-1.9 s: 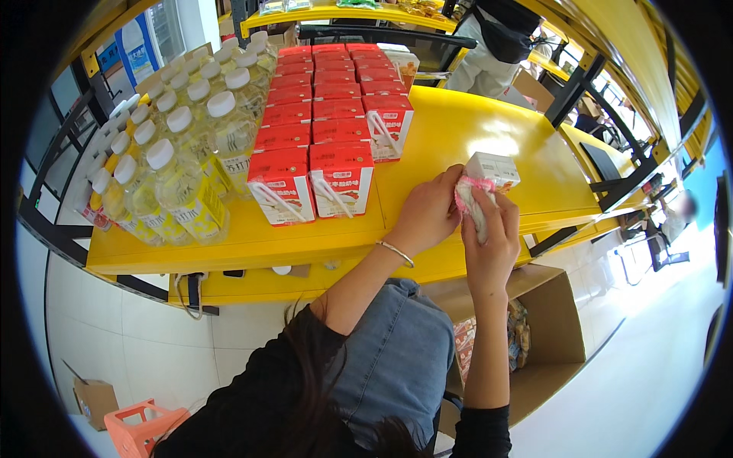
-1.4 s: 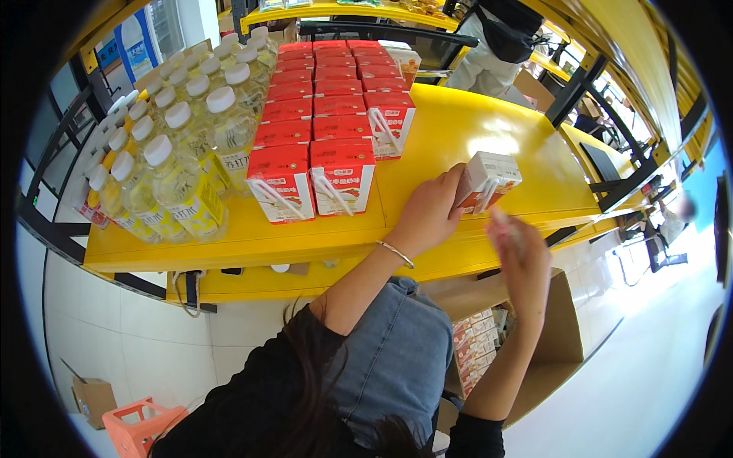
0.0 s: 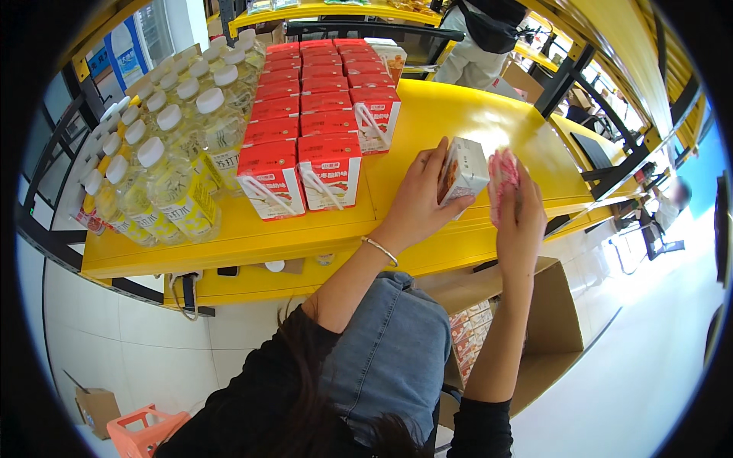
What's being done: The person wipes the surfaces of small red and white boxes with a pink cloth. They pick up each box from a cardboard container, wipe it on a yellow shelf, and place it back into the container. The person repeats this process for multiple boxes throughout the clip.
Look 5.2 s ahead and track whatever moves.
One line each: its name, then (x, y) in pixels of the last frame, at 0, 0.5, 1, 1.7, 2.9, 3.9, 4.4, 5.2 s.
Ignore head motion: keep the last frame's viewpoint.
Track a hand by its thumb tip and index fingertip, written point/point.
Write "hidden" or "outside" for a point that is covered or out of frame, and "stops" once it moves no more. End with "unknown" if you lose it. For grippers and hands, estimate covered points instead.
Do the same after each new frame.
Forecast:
pink and white cloth: (500, 181) (503, 164) (462, 213) (427, 237) (496, 228) (476, 168) (496, 183) (462, 205)
white and red-brown drink carton: (463, 173) (460, 172) (440, 177) (436, 170) (461, 179) (456, 186) (460, 180) (469, 179)
left hand: (469, 202)/(439, 140) (464, 197)/(451, 154) (448, 167)/(439, 155) (429, 152)/(427, 154) (463, 198)/(451, 154) (456, 205)/(450, 157) (462, 207)/(445, 151) (457, 200)/(470, 157)
right hand: (513, 185)/(515, 161) (512, 172)/(513, 146) (465, 207)/(461, 193) (432, 230)/(435, 224) (511, 221)/(510, 207) (448, 173)/(490, 153) (471, 190)/(487, 161) (435, 204)/(476, 180)

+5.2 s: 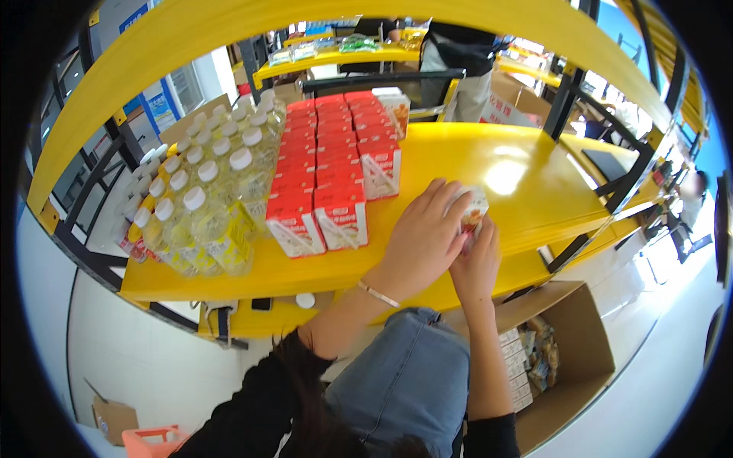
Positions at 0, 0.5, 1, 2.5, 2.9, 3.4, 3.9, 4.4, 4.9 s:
pink and white cloth: (471, 238) hidden hidden (418, 159) (420, 157) (418, 155) (419, 157) (415, 160) (410, 164)
white and red-brown drink carton: (472, 213) hidden hidden (379, 120) (379, 117) (376, 116) (372, 118) (374, 124) (369, 118)
left hand: (459, 233)/(466, 193) (456, 184)/(452, 171) (422, 150)/(413, 148) (380, 86)/(371, 91) (379, 85)/(369, 90) (380, 85)/(370, 91) (374, 84)/(363, 96) stops
right hand: (445, 240)/(482, 213) (429, 202)/(447, 178) (399, 163)/(423, 145) (374, 142)/(400, 130) (375, 142)/(401, 130) (373, 143)/(400, 131) (373, 147)/(399, 132) (387, 155)/(413, 138) (371, 148)/(395, 142)

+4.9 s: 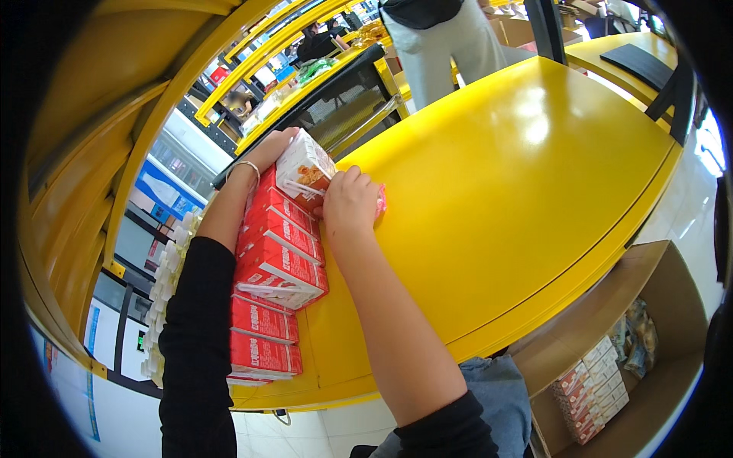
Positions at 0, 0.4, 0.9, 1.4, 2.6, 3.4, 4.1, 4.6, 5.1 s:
pink and white cloth: (379, 203) (389, 200) (527, 296) (630, 380) hidden outside hidden hidden hidden
white and red-brown drink carton: hidden hidden hidden hidden (564, 385) outside hidden outside outside
left hand: (295, 127)/(299, 147) (301, 129)/(299, 143) (286, 122)/(286, 127) (567, 448)/(586, 434) (573, 403)/(568, 401) outside/(495, 449) outside outside outside
right hand: (322, 209)/(346, 187) (324, 210)/(352, 182) (355, 231)/(380, 219) (620, 379)/(623, 384) (575, 408)/(588, 401) unknown

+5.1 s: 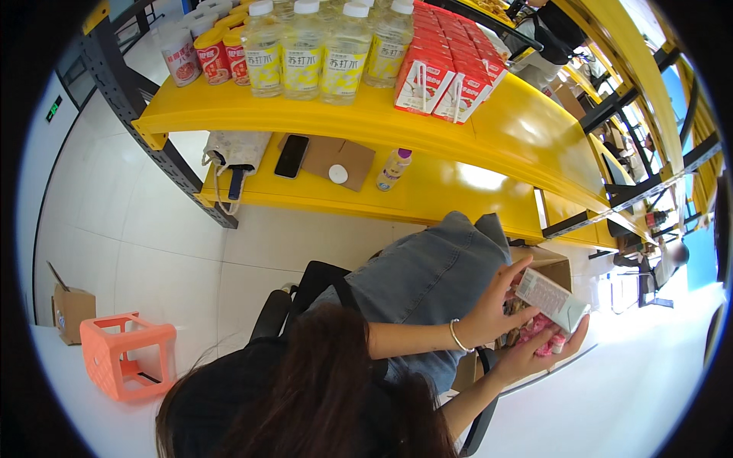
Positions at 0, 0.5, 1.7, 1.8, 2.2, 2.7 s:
pink and white cloth: (542, 335) (539, 351) (547, 166) (544, 158) (563, 153) (539, 111)
white and red-brown drink carton: (551, 301) (549, 317) (536, 148) (535, 141) (523, 139) (505, 134)
left hand: (533, 312)/(529, 256) (533, 326)/(536, 276) (526, 177)/(518, 142) (524, 167)/(517, 136) (513, 155)/(506, 131) (514, 149)/(510, 127)
right hand: (558, 329)/(588, 318) (556, 342)/(589, 335) (545, 169)/(563, 140) (541, 162)/(556, 133) (561, 138)/(573, 134) (525, 119)/(529, 104)

